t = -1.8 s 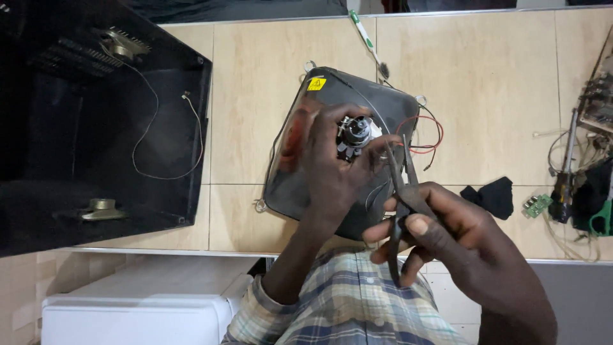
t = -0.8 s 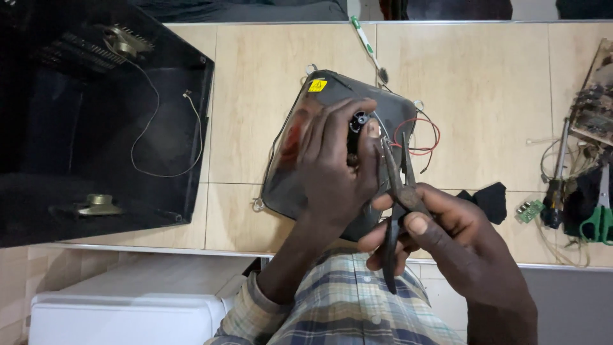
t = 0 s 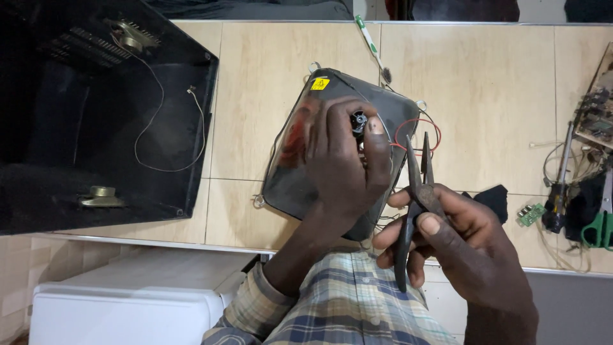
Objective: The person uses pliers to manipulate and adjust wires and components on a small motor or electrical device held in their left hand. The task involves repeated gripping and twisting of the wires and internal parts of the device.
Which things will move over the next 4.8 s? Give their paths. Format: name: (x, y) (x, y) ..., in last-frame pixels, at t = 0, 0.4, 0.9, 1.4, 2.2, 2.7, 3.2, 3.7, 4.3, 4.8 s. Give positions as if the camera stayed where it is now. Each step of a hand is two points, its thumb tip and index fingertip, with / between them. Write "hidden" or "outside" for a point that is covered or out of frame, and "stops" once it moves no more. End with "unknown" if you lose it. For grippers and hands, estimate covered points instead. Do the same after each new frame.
CRT picture tube with wires: (340, 153) (344, 153) (350, 151) (352, 152) (348, 155) (347, 153) (353, 140) (347, 139) (345, 135) (345, 134)
needle-nose pliers: (420, 198) (426, 199) (430, 195) (434, 193) (426, 187) (443, 151) (441, 142) (435, 131) (437, 134) (418, 139)
left hand: (370, 122)/(370, 115) (367, 122)/(370, 118) (368, 120)/(371, 121) (368, 117)/(367, 118) (383, 120)/(369, 118) (386, 131)/(379, 124) (390, 127)/(386, 120) (381, 132)/(381, 122) stops
right hand: (424, 218)/(390, 200) (429, 218)/(395, 201) (434, 213)/(398, 198) (439, 213)/(403, 197) (442, 204)/(395, 197) (455, 162)/(408, 167) (455, 149)/(411, 163) (452, 138)/(409, 156) (449, 142)/(419, 167) (430, 150)/(404, 166)

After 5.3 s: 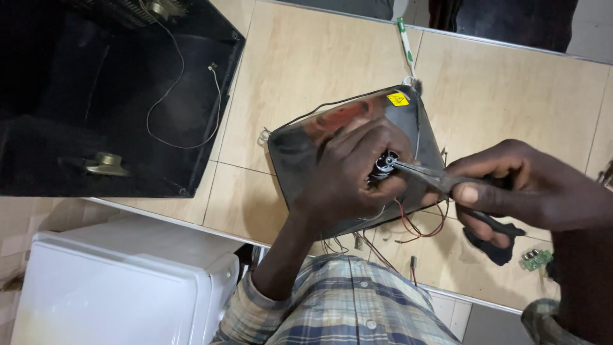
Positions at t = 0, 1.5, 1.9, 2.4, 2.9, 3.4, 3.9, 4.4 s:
needle-nose pliers: (448, 184) (404, 230) (398, 226) (398, 222) (400, 220) (406, 218) (420, 216) (411, 216)
left hand: (397, 171)/(402, 159) (405, 152)/(394, 156) (405, 145)/(390, 150) (405, 142)/(391, 152) (405, 141)/(391, 151) (403, 144)/(392, 152) (406, 147)/(393, 151) (402, 146)/(388, 154)
right hand: (458, 197)/(421, 207) (404, 241)/(373, 243) (399, 239)/(366, 234) (398, 235)/(367, 233) (399, 236)/(372, 229) (403, 235)/(373, 233) (417, 232)/(383, 224) (408, 232)/(378, 235)

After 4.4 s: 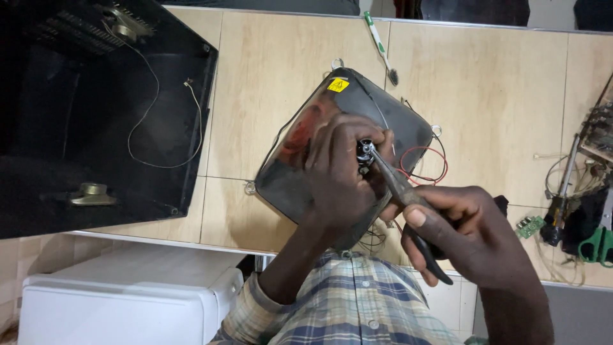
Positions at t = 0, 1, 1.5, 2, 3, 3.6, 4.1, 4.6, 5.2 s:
needle-nose pliers: (407, 197) (404, 211) (398, 203) (389, 206) (385, 208) (383, 207) (385, 210) (430, 197) (429, 189)
left hand: (388, 130)/(376, 140) (388, 126)/(377, 134) (388, 126)/(377, 135) (390, 124)/(377, 134) (385, 123)/(376, 137) (388, 125)/(377, 136) (389, 127)/(376, 137) (388, 140)/(379, 139) (396, 144)/(385, 147)
right hand: (407, 213)/(379, 222) (410, 223)/(372, 208) (409, 219)/(366, 208) (399, 220)/(357, 211) (388, 220)/(351, 210) (385, 222)/(352, 215) (389, 228)/(356, 215) (439, 210)/(399, 209) (441, 200)/(400, 206)

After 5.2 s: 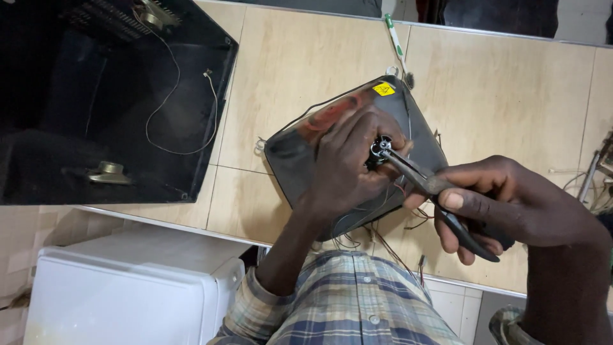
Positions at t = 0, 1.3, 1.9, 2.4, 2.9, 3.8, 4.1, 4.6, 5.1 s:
CRT picture tube with wires: (355, 157) (352, 154) (353, 151) (350, 152) (349, 153) (328, 168) (324, 172) (326, 173) (335, 169)
needle-nose pliers: (435, 189) (432, 184) (433, 186) (435, 189) (450, 197) (472, 226) (465, 242) (393, 253) (399, 220)
left hand: (405, 142)/(394, 144) (406, 145)/(396, 144) (411, 148)/(398, 145) (412, 150)/(398, 149) (404, 143)/(389, 147) (385, 158)/(399, 140) (375, 160)/(389, 140) (379, 175)/(382, 130) (373, 169)/(383, 135)
right hand: (446, 200)/(405, 203) (440, 198)/(417, 216) (440, 202)/(421, 223) (442, 204)/(419, 223) (459, 209)/(420, 202) (476, 238)/(446, 227) (467, 257)/(437, 242) (396, 269)/(369, 232) (400, 241)/(369, 211)

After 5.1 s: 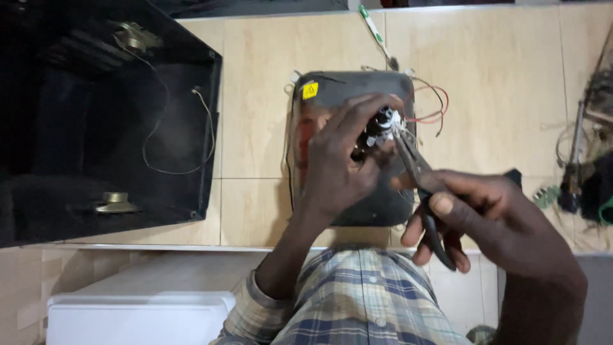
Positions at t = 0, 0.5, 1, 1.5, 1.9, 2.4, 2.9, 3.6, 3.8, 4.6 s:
CRT picture tube with wires: (353, 149) (362, 135) (369, 130) (373, 122) (371, 119) (371, 115) (368, 122) (363, 133) (359, 133) (359, 129)
needle-nose pliers: (426, 185) (421, 181) (443, 166) (446, 152) (441, 151) (443, 150) (428, 186) (407, 180) (410, 175) (416, 173)
left hand: (390, 141)/(397, 104) (387, 132)/(394, 99) (400, 131)/(390, 101) (399, 131)/(394, 98) (397, 130)/(396, 98) (401, 128)/(396, 100) (409, 118)/(396, 96) (416, 127)/(386, 99) stops
right hand: (433, 203)/(394, 184) (427, 192)/(390, 176) (452, 183)/(409, 175) (456, 163)/(408, 164) (450, 161)/(421, 181) (450, 160)/(445, 194) (436, 195)/(406, 209) (412, 189)/(381, 197) (413, 185)/(382, 195) (419, 182)/(385, 192)

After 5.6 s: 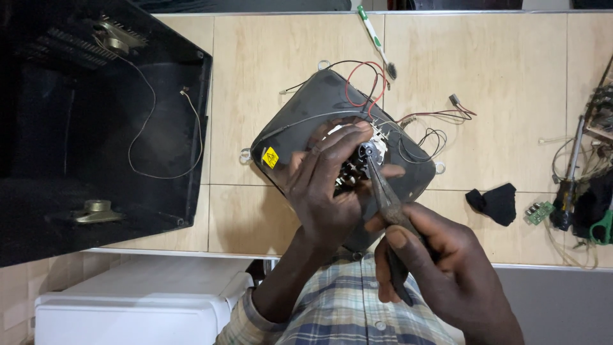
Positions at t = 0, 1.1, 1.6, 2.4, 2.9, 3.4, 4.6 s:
CRT picture tube with wires: (343, 160) (344, 160) (341, 164) (339, 162) (338, 158) (341, 159) (358, 191)
needle-nose pliers: (394, 215) (393, 228) (384, 219) (383, 221) (378, 222) (378, 246) (455, 202)
left hand: (400, 159)/(369, 134) (401, 160)/(368, 135) (408, 159)/(369, 132) (402, 155)/(359, 141) (394, 142)/(352, 142) (398, 146)/(355, 143) (401, 188)/(353, 131)
right hand: (392, 231)/(366, 229) (398, 244)/(362, 234) (388, 233)/(355, 229) (383, 234)/(355, 231) (375, 233)/(354, 238) (383, 256)/(366, 279) (445, 205)/(446, 215)

